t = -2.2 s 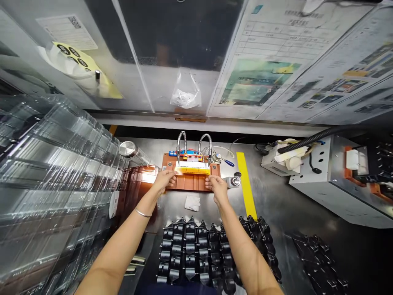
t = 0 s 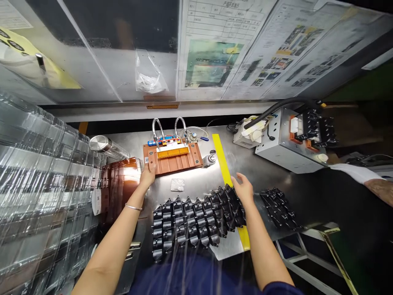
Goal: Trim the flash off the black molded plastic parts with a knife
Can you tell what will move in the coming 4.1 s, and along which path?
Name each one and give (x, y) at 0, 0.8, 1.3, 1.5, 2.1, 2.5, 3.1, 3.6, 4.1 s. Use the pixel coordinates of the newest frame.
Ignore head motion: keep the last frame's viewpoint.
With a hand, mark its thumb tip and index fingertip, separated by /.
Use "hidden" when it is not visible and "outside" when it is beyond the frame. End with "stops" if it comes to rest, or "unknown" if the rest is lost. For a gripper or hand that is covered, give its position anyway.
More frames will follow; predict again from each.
black molded plastic part: hidden (174, 165) (175, 154) (175, 154) (176, 170) (178, 221) hidden hidden hidden
right hand: (226, 179)/(229, 177) (183, 174)/(175, 169) (203, 141)/(202, 139) (205, 136)/(202, 137) (191, 171)/(192, 159) (174, 244)/(169, 238) (164, 273)/(165, 251) unknown

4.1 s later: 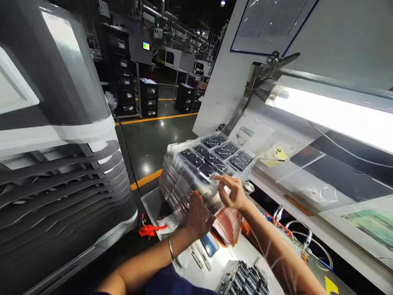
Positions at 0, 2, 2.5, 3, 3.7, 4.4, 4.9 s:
clear tray of black parts: (212, 159) outside hidden hidden hidden hidden hidden

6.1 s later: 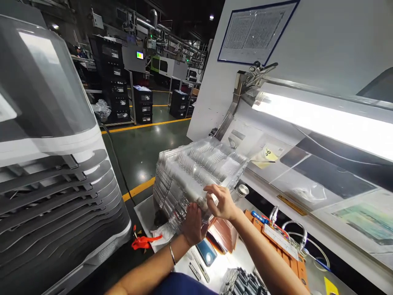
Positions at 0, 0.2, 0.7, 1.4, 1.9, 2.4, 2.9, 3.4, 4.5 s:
clear plastic compartment tray: (204, 166) (205, 166) (220, 115) (190, 95) (185, 135) (207, 165) (219, 172) stops
amber film strip: hidden hidden hidden hidden hidden hidden (230, 247) (284, 287) outside
left hand: (206, 222)/(200, 212) (206, 224)/(201, 211) (206, 226)/(206, 211) (204, 224)/(204, 211) (193, 228)/(190, 216) (206, 202)/(208, 197) (228, 242)/(222, 244) (268, 290)/(264, 281) (244, 236)/(242, 239)
right hand: (208, 197)/(203, 193) (203, 202)/(204, 198) (238, 116)/(243, 126) (229, 116)/(228, 124) (217, 185)/(217, 185) (222, 218)/(227, 204) (236, 257)/(229, 250) outside/(268, 289) outside

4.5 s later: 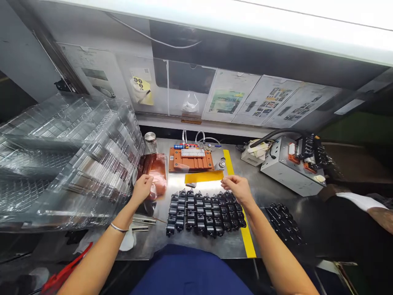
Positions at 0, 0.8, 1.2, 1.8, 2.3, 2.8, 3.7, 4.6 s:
amber film strip: (204, 177) (221, 168) (214, 166) (197, 151) (195, 151) (195, 151) (195, 153) hidden
black molded plastic part: hidden hidden hidden hidden hidden hidden (238, 201) (195, 155)
left hand: (153, 178)/(153, 181) (224, 148)/(223, 146) (225, 151)/(224, 149) (188, 153)/(185, 157) (187, 152)/(182, 154) (187, 153)/(182, 154) (172, 164)/(170, 166) (189, 160)/(190, 158)
right hand: (221, 178)/(221, 181) (226, 173)/(222, 174) (220, 167)/(217, 170) (207, 155)/(207, 157) (205, 155)/(206, 157) (205, 156)/(207, 157) (241, 201)/(241, 204) (215, 153)/(216, 150)

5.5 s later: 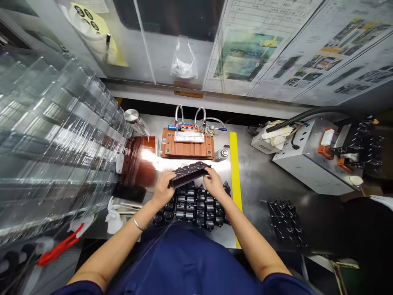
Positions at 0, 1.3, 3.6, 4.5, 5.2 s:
black molded plastic part: (189, 174) outside outside stops
amber film strip: hidden hidden hidden (137, 174) (131, 161)
left hand: (172, 181)/(175, 175) outside (150, 212)/(152, 204) (119, 186)/(125, 190) (134, 180)/(141, 179)
right hand: (204, 176)/(200, 169) (140, 175)/(141, 173) (310, 251)/(308, 239) (142, 180)/(141, 177) (132, 179)/(133, 179)

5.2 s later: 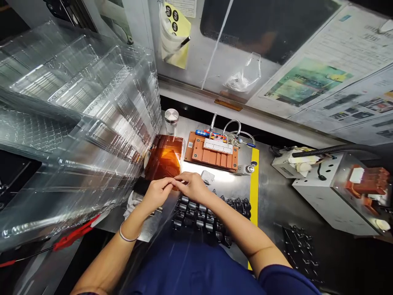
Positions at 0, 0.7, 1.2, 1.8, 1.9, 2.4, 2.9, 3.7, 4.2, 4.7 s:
amber film strip: (171, 162) (175, 164) (244, 179) (256, 181) (258, 181) (233, 156) (222, 147) stops
left hand: (173, 183)/(178, 183) (177, 187)/(181, 186) (150, 172)/(150, 176) (259, 153)/(257, 148) (261, 153)/(259, 147) (233, 152)/(227, 160) (211, 146)/(204, 148) (209, 146)/(204, 147) (209, 147)/(204, 148) (205, 163)/(202, 164)
right hand: (172, 182)/(170, 181) (182, 182)/(180, 187) (245, 183)/(243, 185) (262, 189)/(255, 188) (263, 189)/(257, 188) (246, 160)/(244, 160) (233, 155)/(234, 156) (233, 155)/(234, 155) (231, 153)/(234, 157) (247, 225)/(249, 218)

